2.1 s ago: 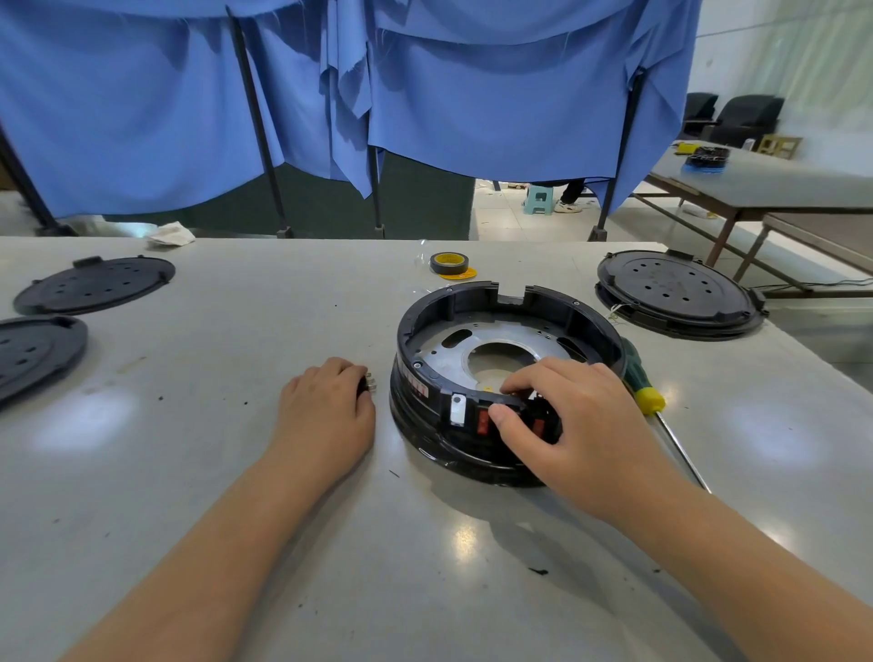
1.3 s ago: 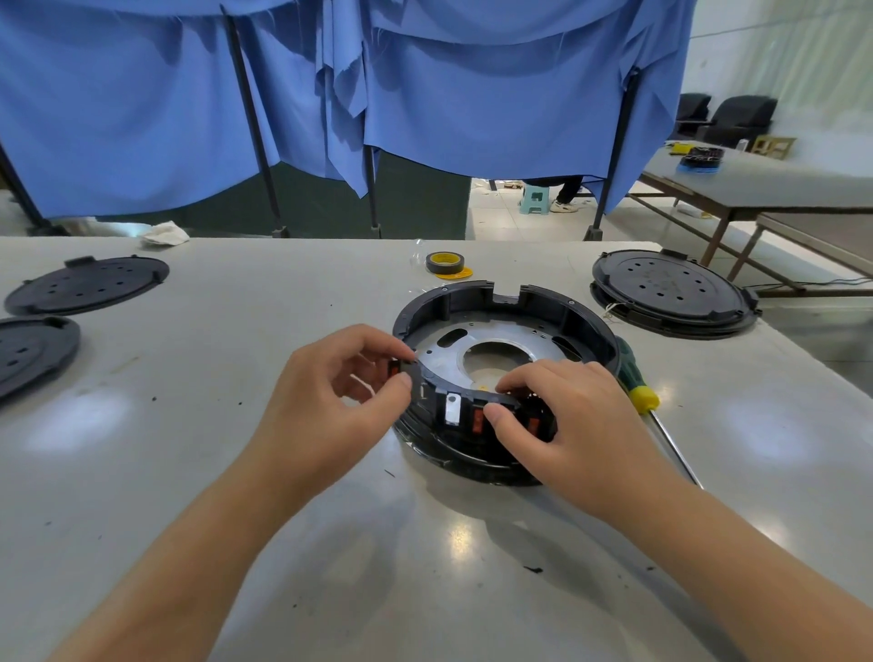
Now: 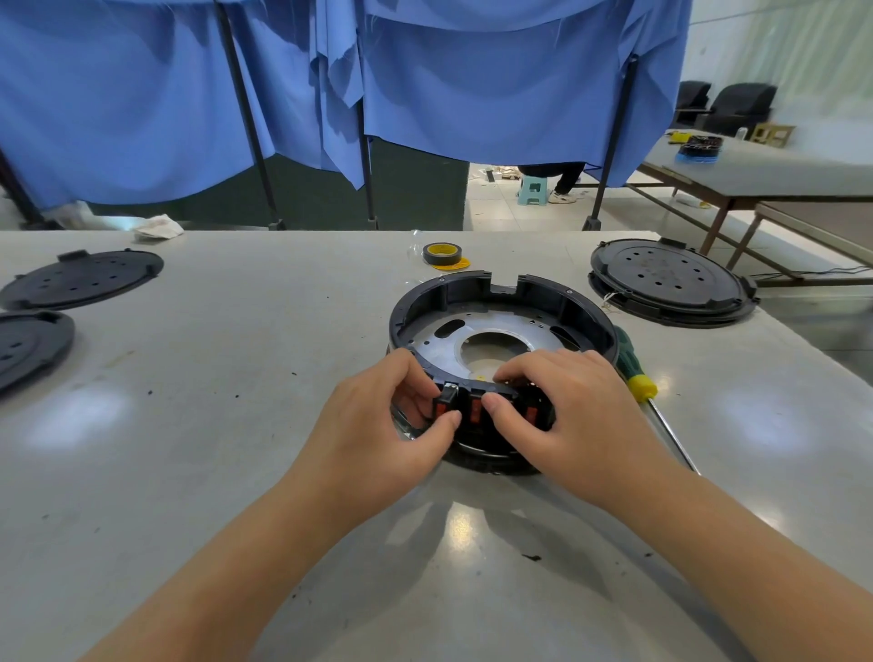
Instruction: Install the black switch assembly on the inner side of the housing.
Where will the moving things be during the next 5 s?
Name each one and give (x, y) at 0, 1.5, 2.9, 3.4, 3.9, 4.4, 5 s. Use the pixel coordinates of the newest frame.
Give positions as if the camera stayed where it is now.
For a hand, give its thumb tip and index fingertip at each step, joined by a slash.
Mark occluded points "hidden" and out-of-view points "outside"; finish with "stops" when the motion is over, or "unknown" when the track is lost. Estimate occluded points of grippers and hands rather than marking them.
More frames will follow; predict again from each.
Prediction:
round black housing with metal plate: (501, 369) (501, 370) (497, 372) (497, 371) (497, 372) (476, 370) (475, 368)
small red rocker switch: (445, 401) (459, 411) (457, 412) (457, 411) (457, 411) (416, 401) (401, 387)
left hand: (458, 417)/(435, 403) (443, 425)/(456, 364) (445, 396)/(461, 367) (444, 416)/(460, 378) (448, 396)/(461, 376) (422, 384)/(429, 367) (434, 389)/(424, 359)
right hand: (486, 397)/(494, 389) (469, 414)/(474, 392) (466, 397)/(471, 390) (465, 418)/(475, 390) (464, 403)/(469, 384) (568, 359)/(541, 358) (526, 392)/(553, 384)

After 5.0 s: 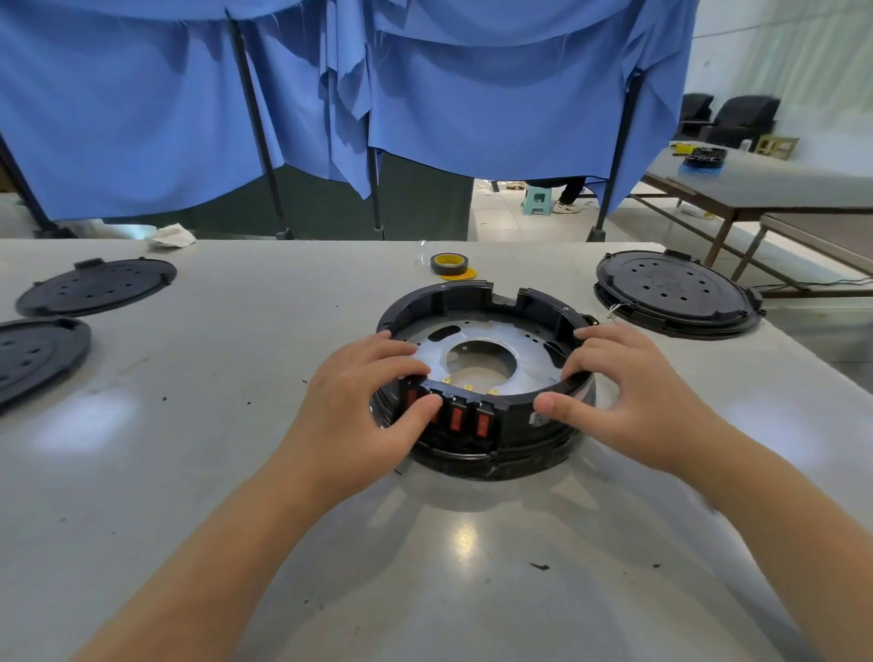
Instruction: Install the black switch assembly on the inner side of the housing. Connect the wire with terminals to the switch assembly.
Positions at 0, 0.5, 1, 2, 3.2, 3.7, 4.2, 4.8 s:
round black housing with metal plate: (483, 378) (458, 385) (453, 390) (447, 398) (449, 412) stops
small red rocker switch: (411, 396) (380, 392) (347, 387) (340, 374) hidden hidden hidden hidden
black switch assembly: hidden hidden (584, 319) (578, 319) (575, 366) (569, 375) (564, 375) (566, 364)
left hand: (443, 398)/(433, 368) (471, 422)/(447, 415) (495, 462)/(468, 441) (519, 444)/(483, 442) (513, 379)/(510, 410) (575, 364)/(561, 380) (565, 369)/(567, 381) (560, 376)/(565, 370)
right hand: (534, 403)/(560, 395) (537, 389)/(521, 385) (486, 413)/(489, 420) (553, 316)/(592, 317) (550, 395)/(550, 351) (551, 393)/(550, 344) (572, 363)/(568, 364) (565, 370)/(570, 359)

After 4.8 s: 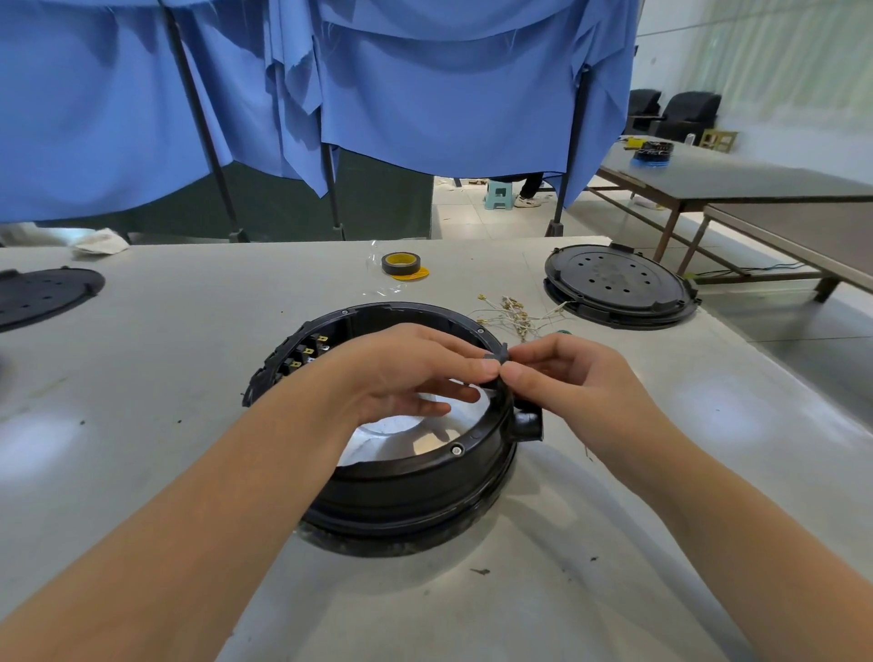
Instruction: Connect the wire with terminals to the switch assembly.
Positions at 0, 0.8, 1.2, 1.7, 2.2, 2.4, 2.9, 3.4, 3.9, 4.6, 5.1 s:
left hand: (496, 377)/(502, 370) (494, 379)/(508, 366) (498, 379)/(508, 363) (494, 367)/(500, 373) (492, 366)/(502, 368) (494, 366)/(506, 362) (495, 365)/(505, 356) (496, 367)/(508, 351) (496, 369)/(508, 350) (495, 367)/(499, 367) (495, 366)/(492, 379)

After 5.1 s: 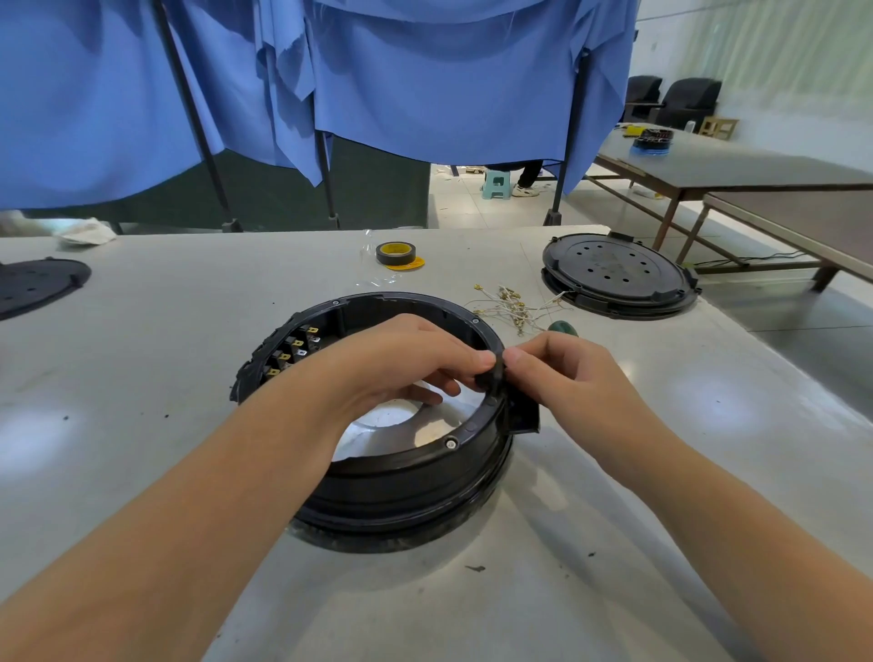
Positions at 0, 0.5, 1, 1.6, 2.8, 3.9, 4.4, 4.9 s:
round black housing with metal plate: (375, 415) (375, 415) (375, 415) (375, 415) (375, 415) (375, 415) (392, 409) (406, 417)
black switch assembly: (494, 371) (492, 370) (493, 373) (492, 385) (488, 385) (513, 373) stops
white wire with brass terminals and ring lug: (510, 302) (510, 302) (510, 302) (510, 302) (510, 302) (510, 302) (492, 299) (508, 251)
left hand: (491, 358)/(488, 372) (490, 361)/(487, 381) (489, 365)/(488, 381) (488, 375)/(489, 384) (484, 372)/(486, 392) (346, 306)/(348, 288) (317, 320)/(359, 295) (325, 328)/(367, 293)
right hand: (504, 351)/(500, 364) (531, 376)/(488, 344) (500, 347)/(483, 349) (488, 353)/(488, 346) (490, 374)/(475, 343) (526, 289)/(515, 289) (511, 298)/(498, 306) (536, 244)/(529, 244)

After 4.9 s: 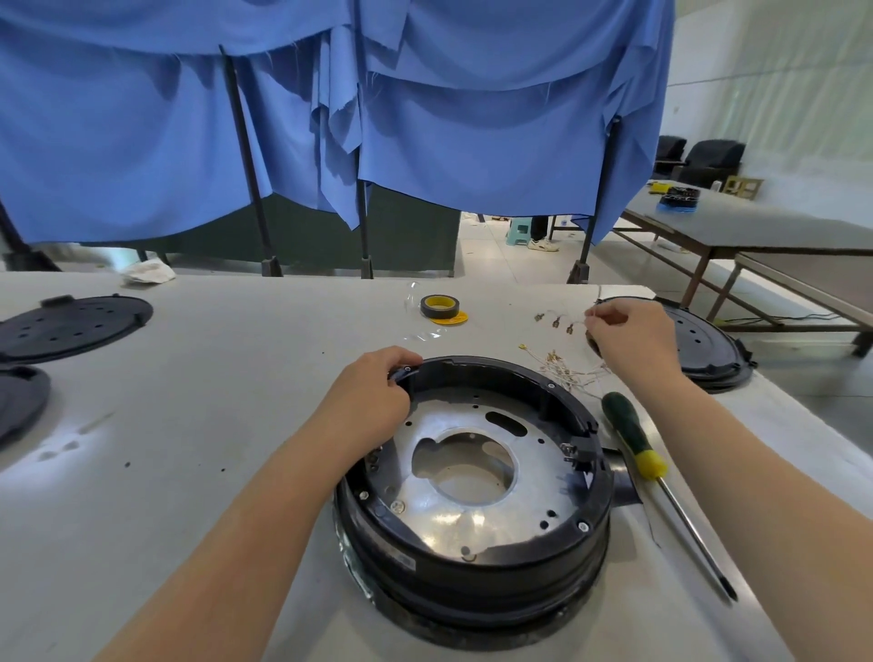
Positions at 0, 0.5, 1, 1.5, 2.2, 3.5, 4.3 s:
white wire with brass terminals and ring lug: (567, 322) (518, 334) (471, 383) (465, 397) (455, 382) (475, 385) (540, 344)
long white wire with brass terminals: (562, 371) hidden hidden hidden hidden (560, 365) (663, 301)
left hand: (385, 389)/(425, 355) (439, 354)/(445, 360) (452, 358)/(449, 368) (438, 373)/(449, 375) (425, 340)/(432, 350) (445, 352)/(453, 360) (514, 316)/(519, 313)
right hand: (591, 313)/(582, 312) (538, 339)/(536, 333) (485, 385)/(482, 379) (479, 387)/(477, 388) (522, 364)/(521, 351) (590, 361)/(589, 365) (673, 275)/(672, 283)

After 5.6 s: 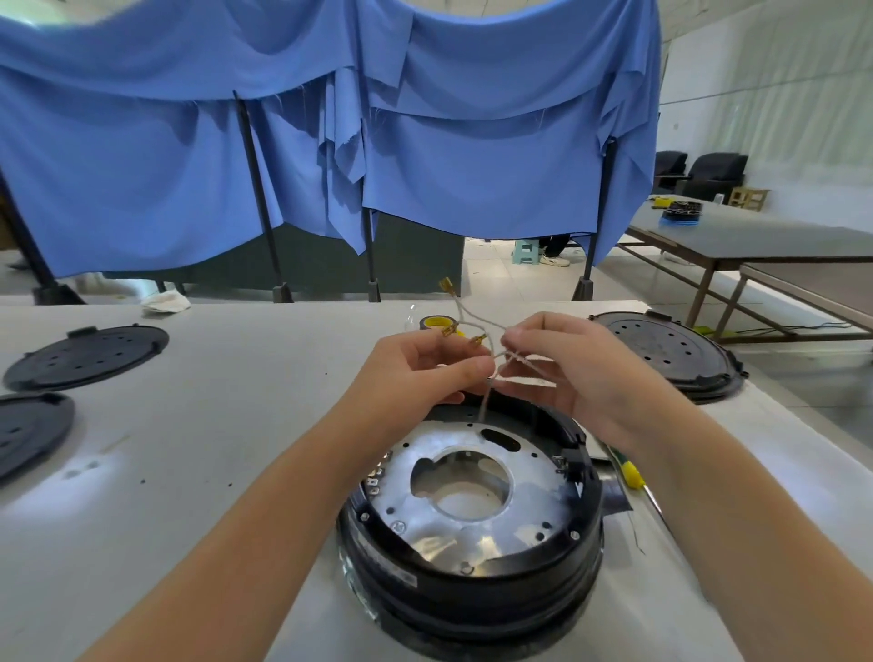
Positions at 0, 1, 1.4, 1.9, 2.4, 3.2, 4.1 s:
long white wire with brass terminals: (484, 341) (438, 354) (418, 405) (393, 423) (379, 416) (386, 413) (427, 455)
left hand: (493, 361)/(490, 359) (416, 380)/(422, 376) (418, 370)/(442, 380) (413, 394)/(424, 388) (398, 392)/(408, 385) (404, 376)/(414, 374) (447, 413)/(451, 410)
right hand: (499, 335)/(502, 347) (481, 335)/(477, 369) (406, 438)/(414, 486) (344, 492)/(413, 496) (377, 460)/(387, 510) (384, 451)/(412, 496) (440, 425)/(442, 416)

